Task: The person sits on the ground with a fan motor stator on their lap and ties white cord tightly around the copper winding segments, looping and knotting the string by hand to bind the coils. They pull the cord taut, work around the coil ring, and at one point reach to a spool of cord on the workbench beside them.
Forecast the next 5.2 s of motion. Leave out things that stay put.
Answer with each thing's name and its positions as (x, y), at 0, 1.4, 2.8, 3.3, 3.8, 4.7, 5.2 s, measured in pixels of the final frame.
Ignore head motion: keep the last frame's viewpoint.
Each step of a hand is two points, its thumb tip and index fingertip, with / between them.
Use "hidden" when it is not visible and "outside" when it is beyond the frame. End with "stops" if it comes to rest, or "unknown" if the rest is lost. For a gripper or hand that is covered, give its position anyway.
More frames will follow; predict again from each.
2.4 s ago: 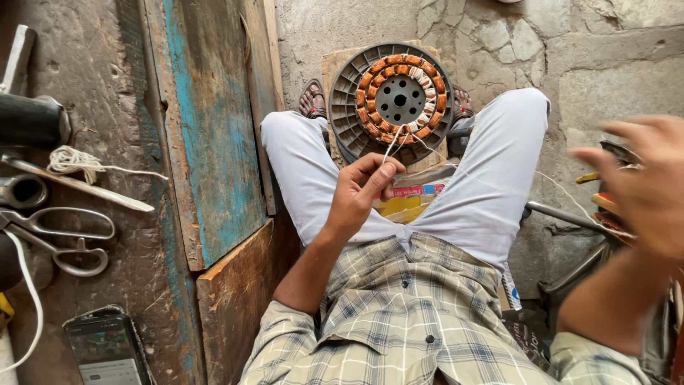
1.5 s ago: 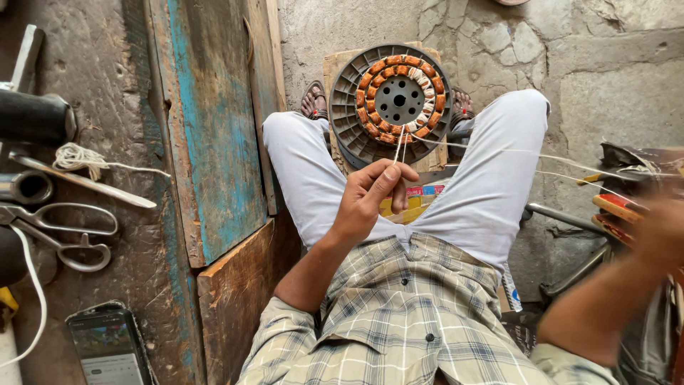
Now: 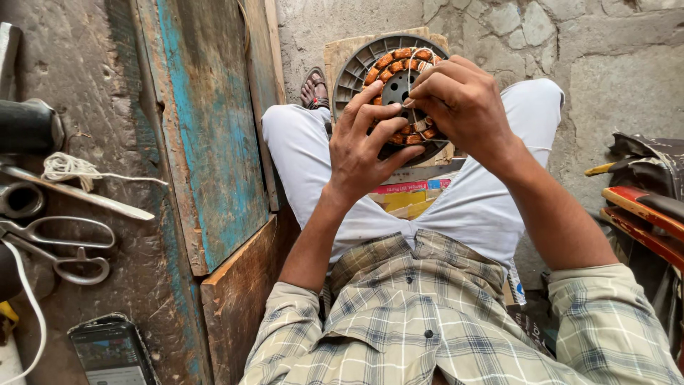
white binding cord: (411, 91) (413, 113) hidden (415, 175) (436, 173) (447, 167) (433, 169)

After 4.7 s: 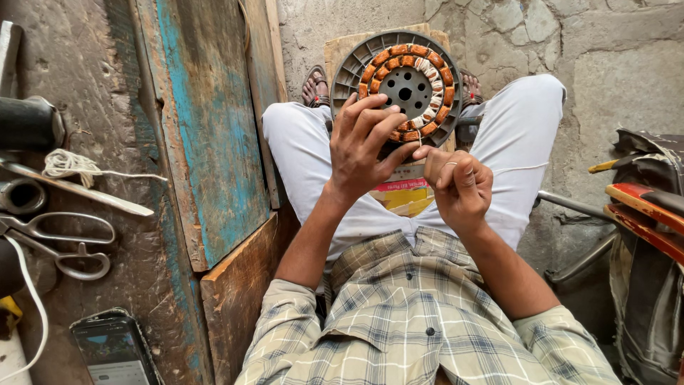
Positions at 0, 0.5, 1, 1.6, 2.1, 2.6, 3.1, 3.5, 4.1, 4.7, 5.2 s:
white binding cord: (447, 164) (432, 165) (440, 130) (457, 162) (420, 150) (460, 210) (487, 202) (449, 198) (454, 162) (425, 151) (410, 149)
left hand: (417, 145)/(407, 121) (418, 143)/(412, 122) (421, 147)/(420, 127) (420, 147)/(417, 129) (420, 144)/(417, 125) (437, 206)/(425, 197) (429, 216)/(418, 205) (418, 222)/(421, 208) (418, 197)/(408, 152) (311, 149)/(290, 133) (316, 167)/(330, 172)
right hand: (469, 164)/(442, 187) (454, 168)/(430, 189) (505, 132)/(469, 151) (480, 165)/(455, 190) (425, 189)/(421, 205) (475, 210)/(476, 204) (638, 181)/(631, 156) (428, 270)/(429, 203) (498, 215)/(465, 172) (633, 157)/(619, 127) (595, 145)/(577, 142)

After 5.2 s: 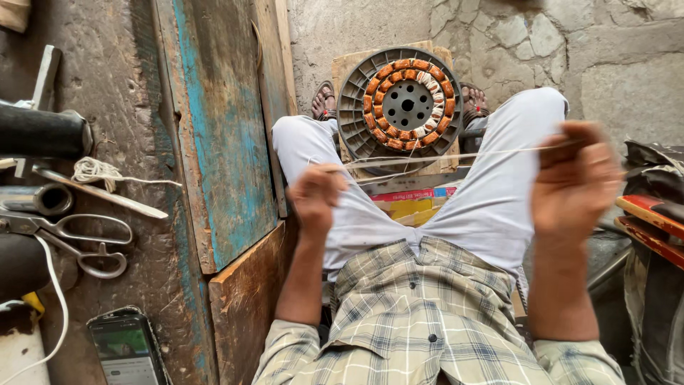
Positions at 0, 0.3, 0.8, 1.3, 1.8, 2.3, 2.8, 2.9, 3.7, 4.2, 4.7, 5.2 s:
white binding cord: (411, 159) (410, 170) (391, 163) (332, 173) (380, 168) (360, 166) (355, 166) (348, 164) (323, 173) stops
thin wire lacing needle: hidden hidden hidden hidden hidden hidden (435, 175) (444, 176) (437, 159) (452, 120) hidden hidden
left hand: (321, 176)/(335, 182) (316, 170)/(299, 158) (343, 173)/(361, 177) (416, 206)/(408, 162) (345, 181)/(350, 179) (415, 208)/(415, 187) (408, 186)/(407, 173) (406, 181)/(407, 168) (410, 161)/(406, 153) (412, 157)/(406, 151) stops
right hand: (594, 155)/(576, 152) (624, 159)/(610, 156) (546, 143)/(525, 129) (485, 184)/(461, 169) (593, 126)/(582, 119) (496, 158)/(478, 141) (455, 170)/(446, 158) (441, 187)/(446, 158) (437, 158)/(444, 153) (457, 111)/(451, 111) (413, 116)/(407, 108) (416, 105)/(409, 101)

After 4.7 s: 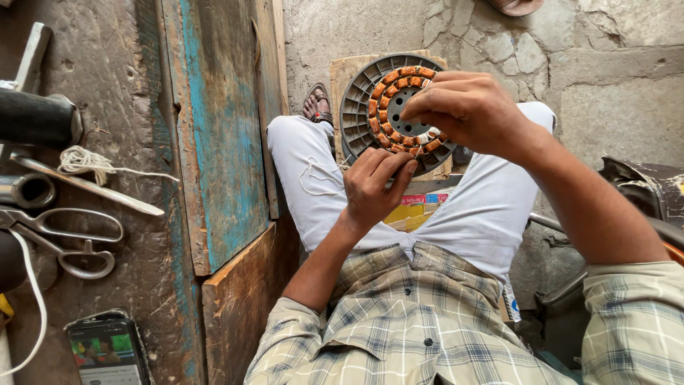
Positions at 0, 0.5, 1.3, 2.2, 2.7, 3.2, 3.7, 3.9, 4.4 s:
thin wire lacing needle: hidden hidden hidden (457, 97) (455, 88) (447, 94) (452, 85) (494, 94) (478, 135)
left hand: (414, 161)/(408, 156) (415, 161)/(408, 157) (419, 162)/(409, 156) (417, 160)/(409, 156) (417, 160)/(409, 155) (418, 159)/(408, 156) (418, 159)/(409, 155) (417, 160)/(404, 144) (429, 190)/(422, 180)
right hand: (417, 121)/(412, 113) (420, 111)/(414, 106) (422, 115)/(416, 107) (433, 102)/(426, 91) (430, 95)/(429, 85) (423, 97)/(422, 89) (430, 79)/(431, 78) (467, 80)/(458, 77) (443, 194)/(443, 184)

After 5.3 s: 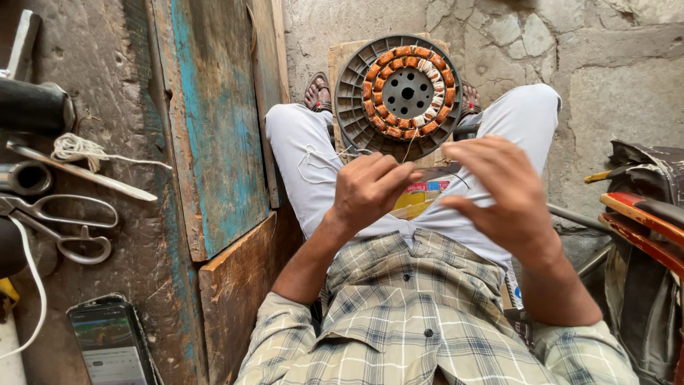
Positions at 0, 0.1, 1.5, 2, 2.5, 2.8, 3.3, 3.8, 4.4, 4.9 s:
white binding cord: (331, 159) (331, 158) (320, 162) stops
thin wire lacing needle: (453, 176) (436, 178) (460, 96) (444, 84) (456, 87) (453, 86) (454, 81) (448, 82) (436, 74) (434, 75)
left hand: (419, 176)/(409, 166) (420, 181)/(413, 168) (410, 147)/(397, 144) stops
right hand: (450, 192)/(461, 152) (430, 198)/(433, 163) (433, 90)/(440, 88) (419, 91)/(420, 84) (432, 82)/(445, 82) (437, 81)/(451, 87) (439, 82)/(456, 84) (428, 87)/(442, 84) (412, 84)/(418, 75) (415, 86)/(413, 75)

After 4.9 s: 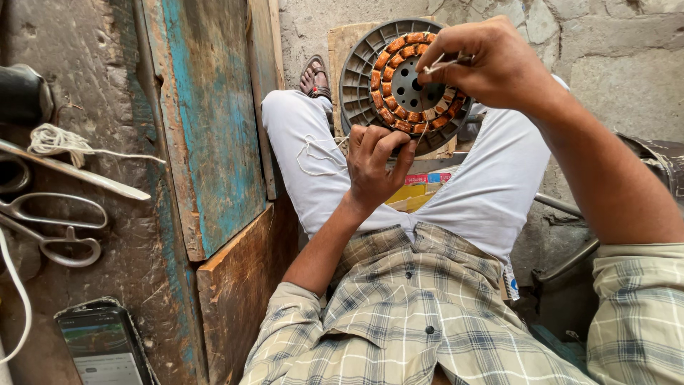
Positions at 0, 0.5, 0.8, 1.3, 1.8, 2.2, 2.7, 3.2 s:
white binding cord: (322, 154) (322, 155) (322, 156) (322, 156) (321, 156) (322, 156) (329, 157) (368, 162)
thin wire lacing needle: (446, 64) (442, 61) (435, 64) (424, 80) (429, 77) (438, 77) (437, 87) (424, 103)
left hand: (415, 141)/(405, 138) (414, 140)/(404, 138) (413, 140)/(404, 137) (414, 141)/(404, 137) (416, 142)/(404, 138) (427, 137)/(413, 123) (435, 132)/(438, 122) (444, 197)/(440, 190)
right hand: (424, 76)/(423, 64) (420, 79)/(420, 68) (420, 76)/(424, 65) (420, 83)/(416, 75) (422, 92)/(417, 82) (425, 86)/(422, 76) (423, 98)/(420, 85) (442, 184)/(435, 161)

